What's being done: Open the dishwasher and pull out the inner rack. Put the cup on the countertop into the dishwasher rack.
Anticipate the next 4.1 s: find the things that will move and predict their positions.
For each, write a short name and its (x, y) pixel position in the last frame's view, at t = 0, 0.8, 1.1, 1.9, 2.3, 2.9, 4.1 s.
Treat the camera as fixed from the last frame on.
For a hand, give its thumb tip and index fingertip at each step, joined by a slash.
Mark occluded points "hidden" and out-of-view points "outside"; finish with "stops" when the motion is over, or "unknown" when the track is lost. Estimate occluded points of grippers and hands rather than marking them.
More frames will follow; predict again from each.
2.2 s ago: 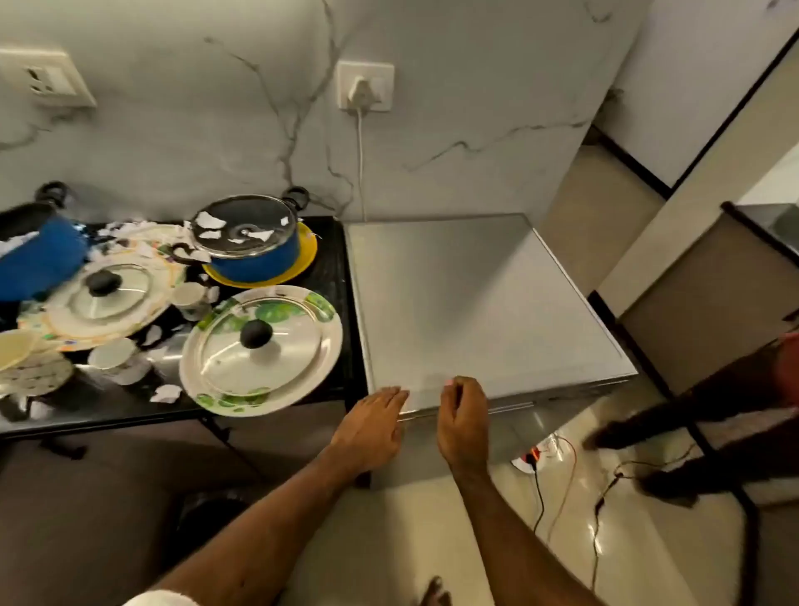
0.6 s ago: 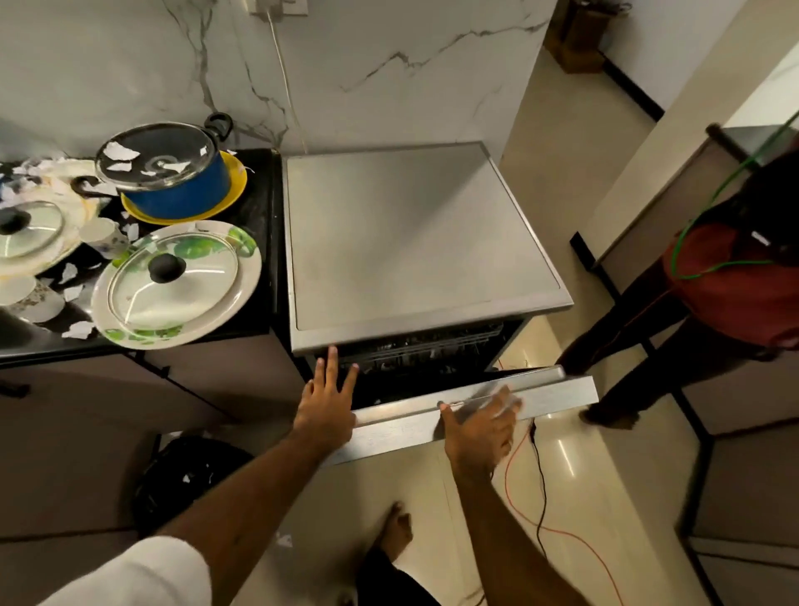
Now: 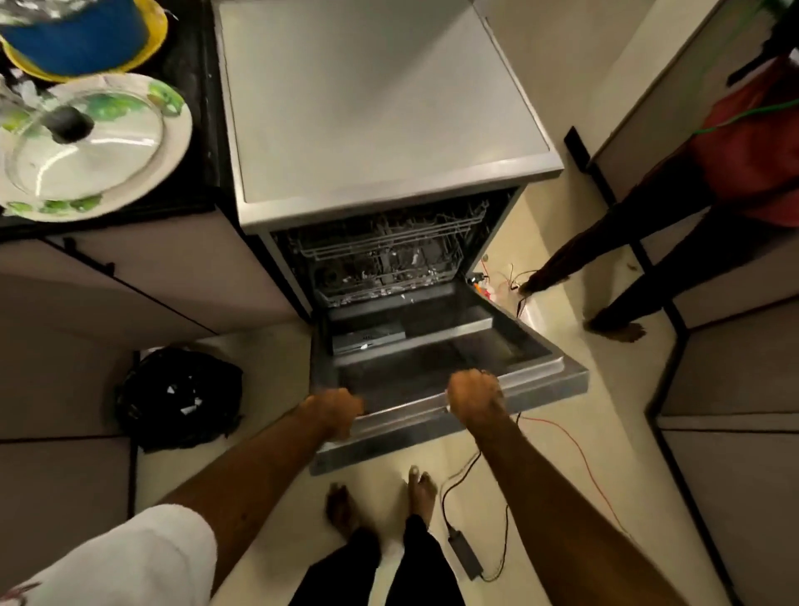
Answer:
steel dishwasher door: (437, 369) (423, 389) (415, 387) (410, 399) stops
grey wire dishwasher rack: (387, 235) (387, 235) (387, 235) (387, 235) (386, 233) (405, 283) (442, 300)
left hand: (348, 428)/(358, 412) (383, 490)/(396, 423) (378, 480)/(401, 435) (362, 287)/(364, 253) (365, 298)/(358, 258) (383, 383)/(383, 349) (314, 442)/(259, 379)
right hand: (453, 395)/(459, 393) (450, 469)/(443, 405) (443, 471)/(446, 412) (414, 269)/(417, 240) (414, 258)/(413, 246) (440, 345)/(440, 345) (404, 386)/(411, 331)

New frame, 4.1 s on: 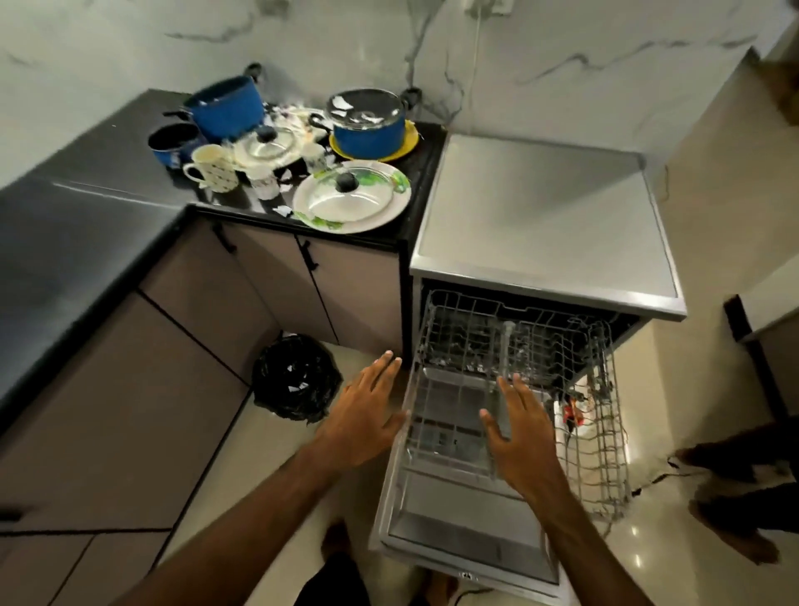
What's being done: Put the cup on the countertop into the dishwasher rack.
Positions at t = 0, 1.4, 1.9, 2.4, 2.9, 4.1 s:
cream dotted mug: (215, 169) (215, 169) (215, 169) (215, 169) (210, 160) (330, 142)
left hand: (411, 410)/(395, 355) (264, 264)/(261, 229) (297, 205)/(288, 180) (268, 179)/(256, 159) (227, 166)/(216, 145) (305, 129)/(320, 115)
right hand: (482, 411)/(502, 378) (337, 260)/(359, 243) (341, 196)/(354, 182) (316, 176)/(330, 167) (286, 159)/(298, 148) (312, 154)/(347, 133)

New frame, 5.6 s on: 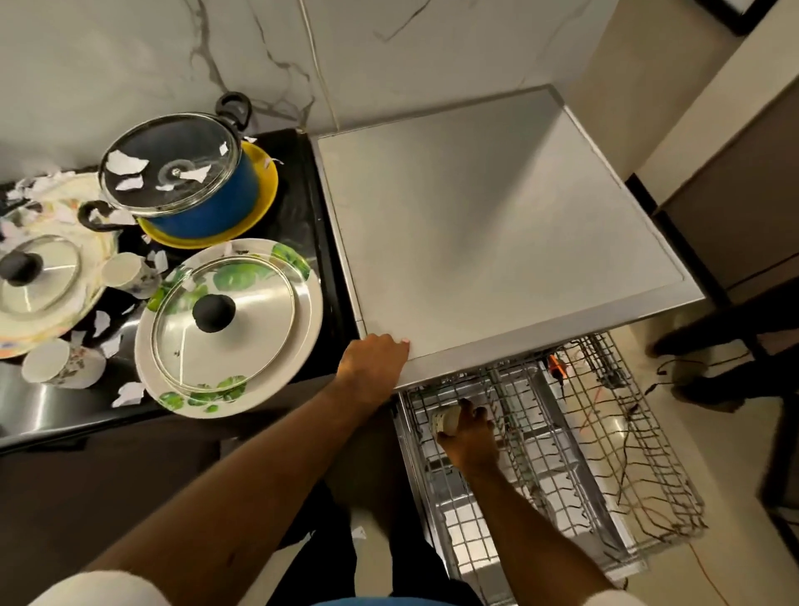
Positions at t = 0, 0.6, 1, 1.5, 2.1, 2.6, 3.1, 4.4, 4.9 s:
cream dotted mug: (452, 420) (432, 413) stops
small white floral cup: (62, 365) (62, 365) (62, 365) (62, 365) (62, 365) (62, 357) (74, 353) (72, 325) (143, 327)
left hand: (382, 369)/(401, 334) (383, 372)/(403, 325) (387, 372)/(401, 327) (379, 381)/(391, 338) (192, 368)/(185, 327) (88, 386)/(50, 352) (74, 373)/(26, 337) (70, 360)/(27, 300) (79, 321)/(109, 304)
right hand: (436, 437)/(466, 403) (415, 426)/(446, 392) (431, 430)/(449, 391) (426, 402)/(419, 397) (270, 344)/(261, 330) (187, 344)/(181, 330) (138, 352)/(129, 339) (62, 347)/(86, 333) (127, 324)/(150, 318)

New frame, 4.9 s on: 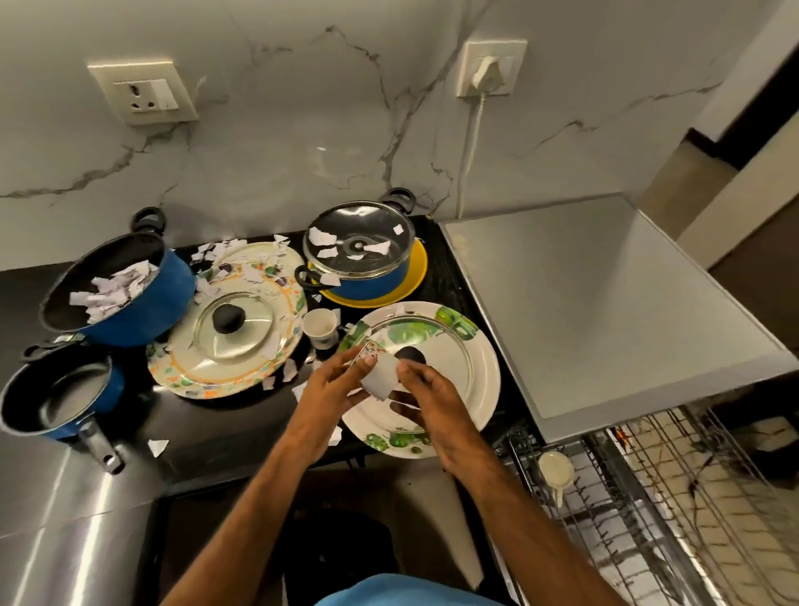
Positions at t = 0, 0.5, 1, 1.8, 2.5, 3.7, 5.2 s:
small white floral cup: (377, 371) (571, 420) (620, 517) (580, 521) (571, 522) hidden (572, 523)
small white floral cup: (321, 327) (321, 327) (321, 327) (321, 327) (321, 327) (321, 327) (460, 363)
left hand: (372, 360)/(369, 349) (567, 415)/(562, 400) (567, 463)/(563, 442) (559, 520)/(548, 485) (569, 527)/(561, 496) (393, 367)/(377, 333) (447, 383)/(452, 377)
right hand: (400, 365)/(395, 362) (591, 428)/(597, 428) (616, 515)/(642, 517) (575, 521)/(603, 520) (581, 536)/(584, 527) (521, 424)/(515, 407) (482, 374)/(478, 361)

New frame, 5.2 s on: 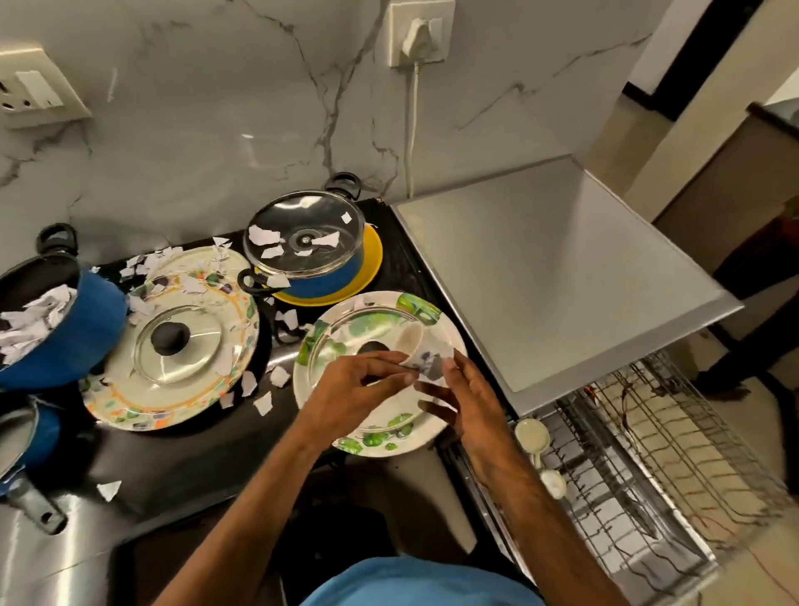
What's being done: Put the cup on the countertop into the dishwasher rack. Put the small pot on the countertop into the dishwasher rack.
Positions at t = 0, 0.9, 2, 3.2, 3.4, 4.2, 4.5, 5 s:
small white floral cup: (424, 352) (622, 470) (564, 514) hidden hidden hidden hidden hidden
small blue saucepan: (22, 437) (22, 437) (22, 437) (22, 437) (22, 437) (22, 437) (22, 437) outside
left hand: (410, 379)/(415, 372) (611, 482)/(600, 467) (605, 501)/(587, 480) (476, 439)/(459, 411) (409, 444)/(396, 416) (239, 430)/(213, 409) (103, 481)/(37, 483) (58, 491)/(79, 488)
right hand: (445, 364)/(441, 349) (631, 473)/(650, 476) (573, 528)/(576, 516) (504, 424)/(503, 387) (449, 422)/(448, 383) (338, 413)/(337, 379) (254, 435)/(249, 398) (172, 480)/(165, 437)

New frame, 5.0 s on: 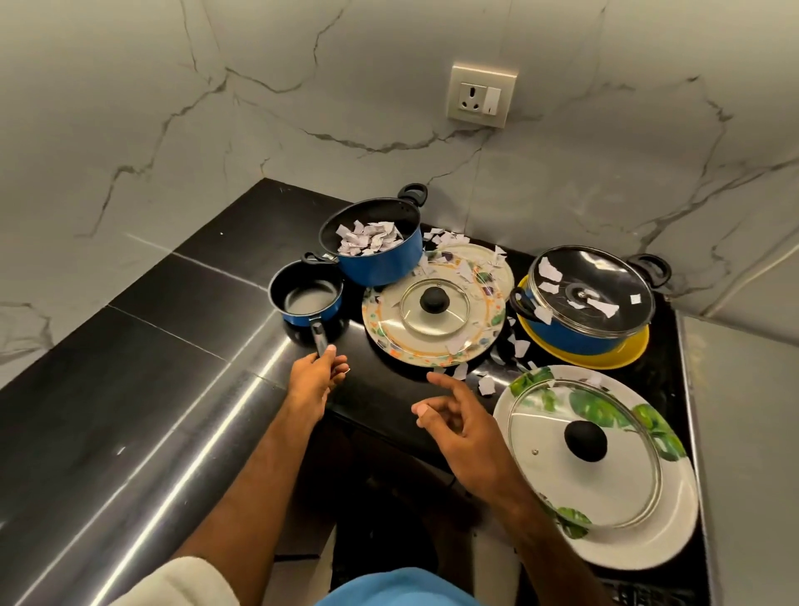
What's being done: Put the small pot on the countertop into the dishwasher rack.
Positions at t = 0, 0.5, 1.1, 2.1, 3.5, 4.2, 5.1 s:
small blue saucepan: (307, 292) (282, 315) (422, 325) outside outside outside outside
left hand: (332, 349)/(339, 357) (306, 379)/(315, 380) (412, 456)/(426, 453) outside outside outside outside
right hand: (421, 408)/(430, 375) (416, 410)/(419, 379) (450, 411)/(433, 410) outside outside outside outside

